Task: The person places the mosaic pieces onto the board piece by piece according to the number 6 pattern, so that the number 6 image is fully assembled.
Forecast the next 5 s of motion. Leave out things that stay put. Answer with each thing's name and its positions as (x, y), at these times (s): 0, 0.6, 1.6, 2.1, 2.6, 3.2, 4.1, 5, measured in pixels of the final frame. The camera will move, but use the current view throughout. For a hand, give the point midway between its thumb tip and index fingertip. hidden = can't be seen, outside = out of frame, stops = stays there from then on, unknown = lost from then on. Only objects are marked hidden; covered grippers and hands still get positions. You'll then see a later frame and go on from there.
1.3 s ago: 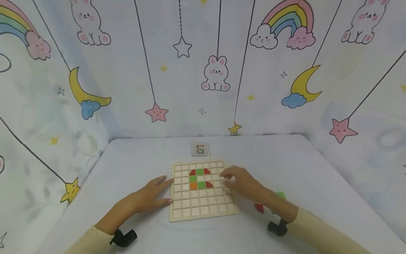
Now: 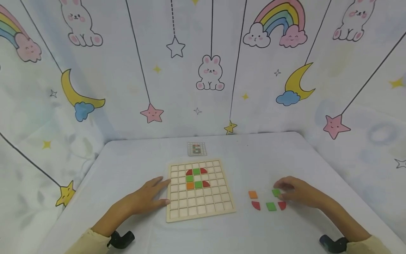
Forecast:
green square tile: (277, 192) (274, 190) (232, 184) (211, 189) (207, 191) stops
right hand: (278, 193) (276, 193) (233, 186) (212, 190) (211, 193) (222, 183) (255, 192) (255, 195)

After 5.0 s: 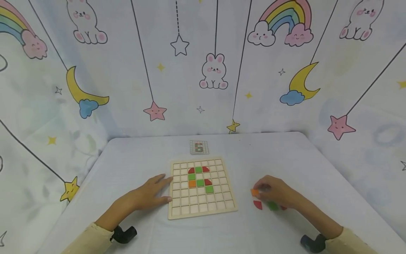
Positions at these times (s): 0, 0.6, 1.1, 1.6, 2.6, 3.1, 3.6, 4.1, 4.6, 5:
orange square tile: (255, 192) (248, 184) (229, 178) (203, 185) (192, 191) stops
right hand: (257, 195) (250, 185) (231, 179) (203, 187) (193, 196) (193, 195) (196, 196) (227, 184) (271, 190) (285, 205)

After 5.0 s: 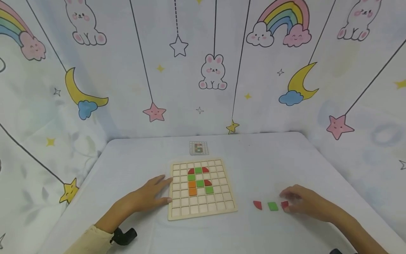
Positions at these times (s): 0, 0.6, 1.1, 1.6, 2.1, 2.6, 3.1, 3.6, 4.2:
red quarter-circle tile: (284, 205) (285, 203) (281, 200) (257, 186) (228, 189) (213, 197) stops
right hand: (285, 205) (285, 207) (283, 202) (259, 188) (229, 189) (213, 198) stops

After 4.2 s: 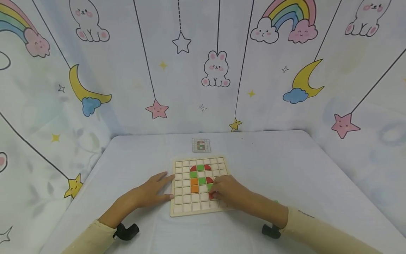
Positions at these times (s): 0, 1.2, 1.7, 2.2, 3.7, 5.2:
green square tile: (275, 205) (275, 205) (275, 204) (274, 201) (222, 185) (204, 197)
right hand: (213, 197) (272, 197) (277, 207) (276, 204) (222, 187) (206, 196)

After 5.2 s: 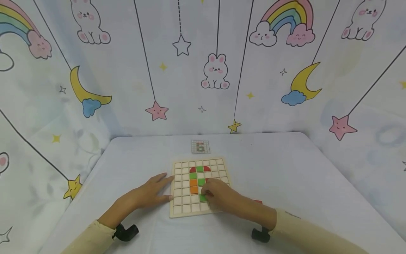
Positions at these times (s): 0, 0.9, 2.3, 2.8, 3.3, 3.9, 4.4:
red quarter-circle tile: (259, 202) (259, 202) (260, 202) (246, 191) (214, 190) (196, 198) hidden
right hand: (205, 197) (246, 187) (261, 207) (247, 195) (215, 194) (195, 202) unknown

